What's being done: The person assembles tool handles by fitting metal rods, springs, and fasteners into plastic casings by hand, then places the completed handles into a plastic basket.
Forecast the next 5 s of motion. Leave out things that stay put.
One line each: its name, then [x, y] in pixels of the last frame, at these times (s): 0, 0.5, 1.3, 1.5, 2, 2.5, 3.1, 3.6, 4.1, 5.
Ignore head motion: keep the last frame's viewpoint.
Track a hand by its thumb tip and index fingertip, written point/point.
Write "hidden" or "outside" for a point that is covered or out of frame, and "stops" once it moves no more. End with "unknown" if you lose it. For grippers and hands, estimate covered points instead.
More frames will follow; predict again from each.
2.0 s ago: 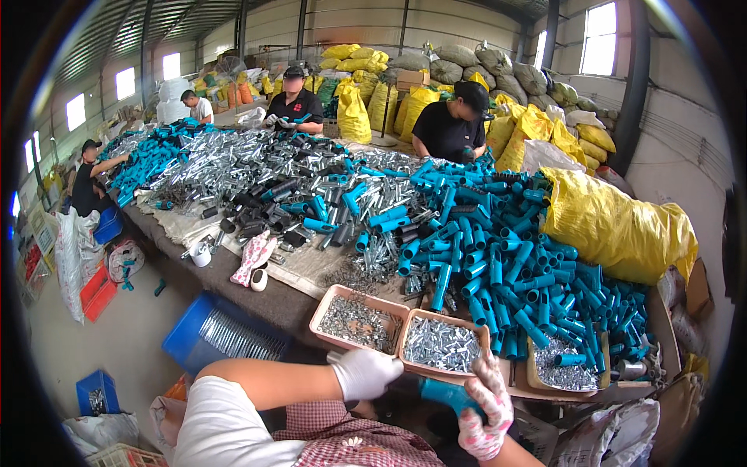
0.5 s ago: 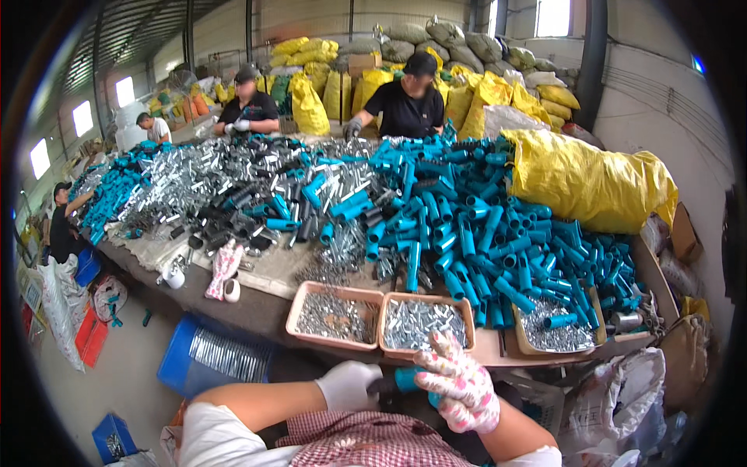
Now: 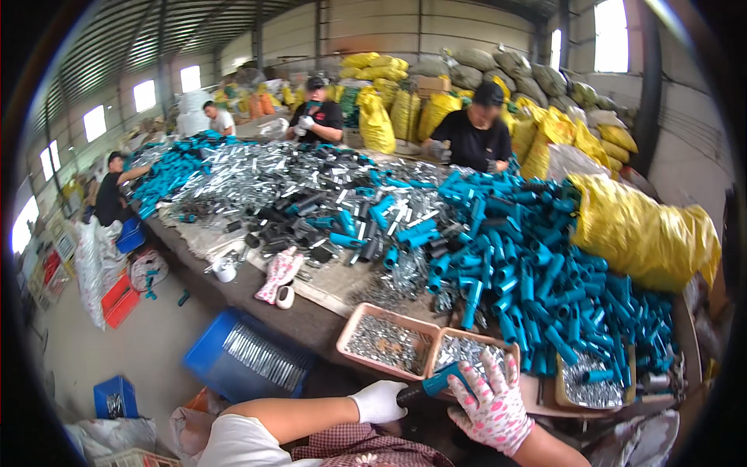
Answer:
teal tool handle with black grip and metal tip: [430, 386] [381, 355] [350, 415] [346, 419] [365, 424] [398, 435] [401, 432] [396, 429] [391, 432] [403, 429]
left hand: [405, 408]/[404, 401] [351, 318]/[352, 299] [351, 421]/[376, 432] [354, 414]/[379, 422] [404, 415]/[408, 410] [433, 444]/[435, 428] [431, 439]/[429, 428] [425, 437]/[429, 424] [422, 440]/[432, 426] [421, 441]/[431, 422]
right hand: [453, 417]/[452, 381] [396, 411]/[401, 366] [441, 302]/[449, 308] [439, 302]/[440, 305] [436, 357]/[437, 340] [433, 437]/[440, 422] [432, 435]/[427, 419] [425, 434]/[426, 419] [430, 436]/[416, 427] [427, 433]/[426, 405]

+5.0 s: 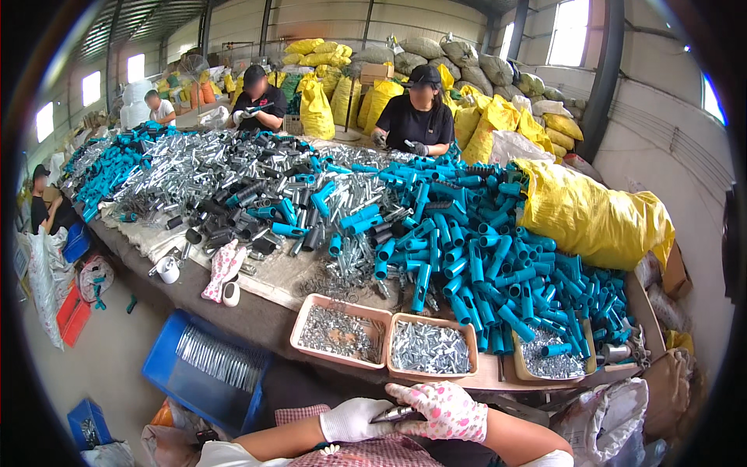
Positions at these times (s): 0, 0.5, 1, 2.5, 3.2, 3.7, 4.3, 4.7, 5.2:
teal tool handle with black grip and metal tip: [373, 420] [380, 420] [379, 423] [401, 414] [419, 435] hidden hidden hidden hidden
left hand: [393, 430]/[399, 410] [401, 430]/[402, 415] [402, 434]/[402, 421] [356, 404]/[360, 405] [414, 421]/[420, 430] [401, 411]/[412, 414] [359, 416]/[357, 404] [382, 426]/[385, 413] [387, 425]/[388, 412]
right hand: [400, 422]/[394, 395] [407, 424]/[407, 407] [407, 424]/[412, 404] [453, 419]/[418, 431] [417, 436]/[412, 432] [385, 401]/[387, 399] [375, 409]/[375, 400] [382, 418]/[383, 408] [383, 418]/[382, 407]

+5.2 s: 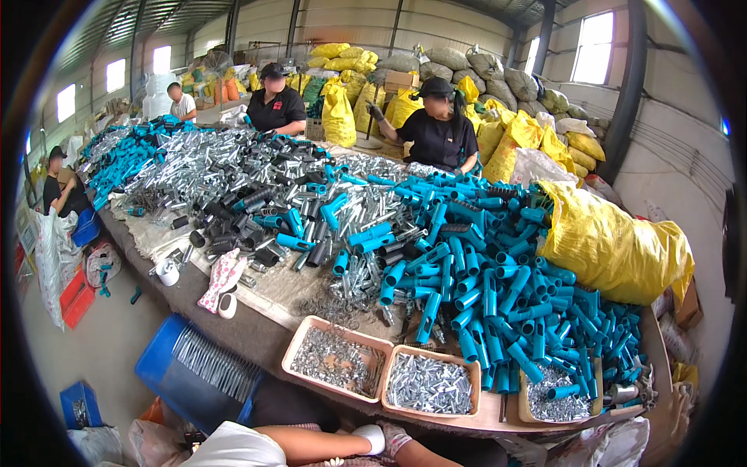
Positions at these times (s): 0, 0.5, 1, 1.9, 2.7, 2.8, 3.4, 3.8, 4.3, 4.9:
teal tool handle with black grip and metal tip: hidden hidden hidden hidden hidden hidden [383, 442] [400, 456] [449, 466] outside
left hand: [379, 448]/[382, 434] [392, 451]/[393, 438] [388, 455]/[387, 442] [398, 459]/[392, 449] [382, 458]/[377, 449] [388, 454]/[382, 445] [364, 420]/[369, 435] [365, 406]/[369, 418] [444, 390]/[433, 418] outside

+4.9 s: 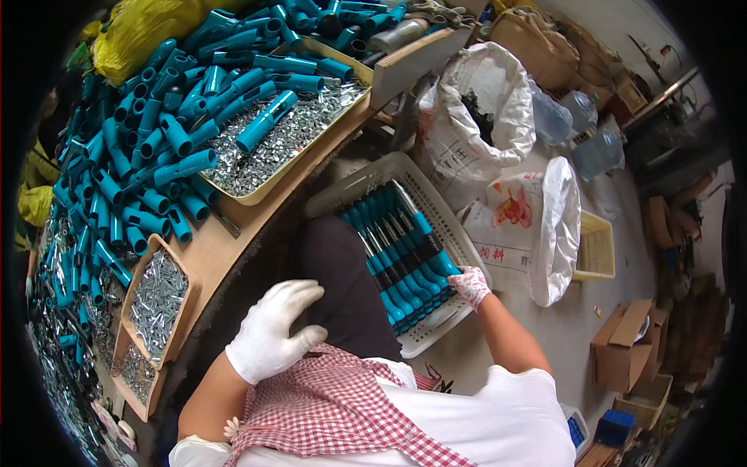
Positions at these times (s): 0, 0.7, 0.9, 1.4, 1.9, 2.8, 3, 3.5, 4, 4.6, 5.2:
left hand: [320, 337]/[316, 293] [327, 347]/[323, 327] [334, 349]/[329, 329] [326, 360]/[320, 341] [317, 364]/[313, 346] [321, 363]/[316, 345] [315, 359]/[311, 341] [292, 345]/[279, 319] [149, 418]/[142, 363] [120, 391]/[120, 382] [92, 328]/[88, 335]
right hand: [445, 280]/[447, 272] [451, 273]/[451, 265] [445, 274]/[449, 262] [434, 280]/[448, 260] [395, 318]/[396, 303] [424, 299]/[440, 283] [426, 289]/[443, 274] [383, 227]/[375, 211] [219, 401]/[194, 375] [209, 418]/[204, 411] [159, 400]/[128, 350]

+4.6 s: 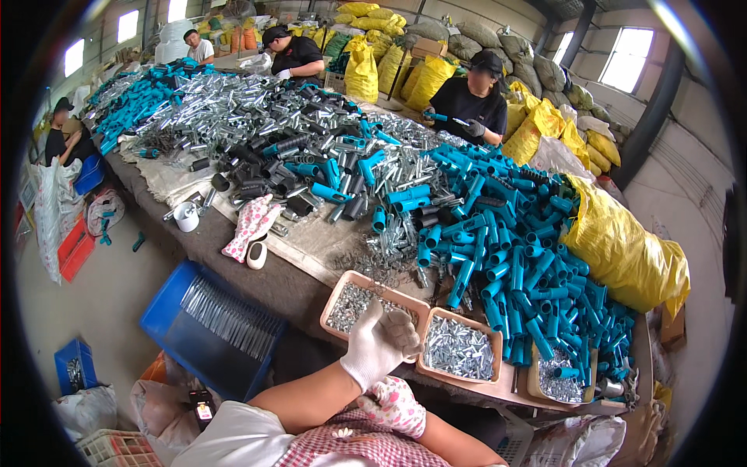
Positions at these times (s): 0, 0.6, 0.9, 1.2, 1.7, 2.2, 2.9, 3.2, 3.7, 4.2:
slotted steel tube: hidden hidden hidden hidden hidden [414, 339] [452, 395] [445, 405] [446, 403] [440, 393]
teal plastic tube casing: [379, 219] [379, 219] [379, 219] [370, 218] [356, 217] [367, 215] stops
left hand: [365, 300]/[403, 320] [354, 216]/[339, 203] [346, 207]/[339, 205] [400, 215]/[390, 213] [386, 218]/[382, 217] [424, 347]/[425, 339] [457, 388]/[458, 377] [459, 409]/[435, 394] [364, 267]/[342, 270] [375, 230]/[370, 232]
right hand: [358, 402]/[361, 394] [451, 394]/[453, 344] [451, 369]/[461, 347] [460, 363]/[463, 345] [455, 360]/[457, 343] [425, 365]/[443, 336] [450, 423]/[469, 368] [429, 421]/[435, 384] [452, 422]/[449, 401] [448, 412]/[446, 393]

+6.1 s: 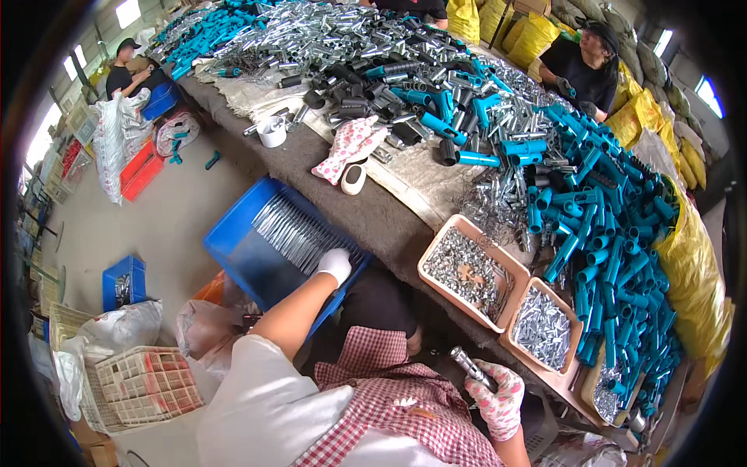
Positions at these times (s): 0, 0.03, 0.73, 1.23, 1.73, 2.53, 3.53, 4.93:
slotted steel tube: [472, 368] [469, 368] [471, 367] [445, 361] [439, 359] [495, 376] [506, 386] [533, 391]
thin steel rod: hidden hidden hidden hidden hidden [464, 316] [491, 359] hidden
long slotted teal casing: [560, 259] [560, 259] [560, 259] [560, 259] [560, 259] [560, 259] [560, 259] [572, 247]
left hand: [347, 259]/[344, 258] [346, 257]/[345, 258] [314, 231]/[308, 231] [280, 211]/[279, 209] [271, 210]/[269, 205] [456, 288]/[458, 270] [486, 345]/[492, 352] [554, 253]/[562, 235]
right hand: [469, 386]/[477, 367] [467, 386]/[474, 366] [470, 383]/[472, 369] [442, 378]/[450, 358] [443, 376]/[447, 355] [491, 393]/[506, 374] [505, 401]/[525, 389] [527, 404]/[533, 390]

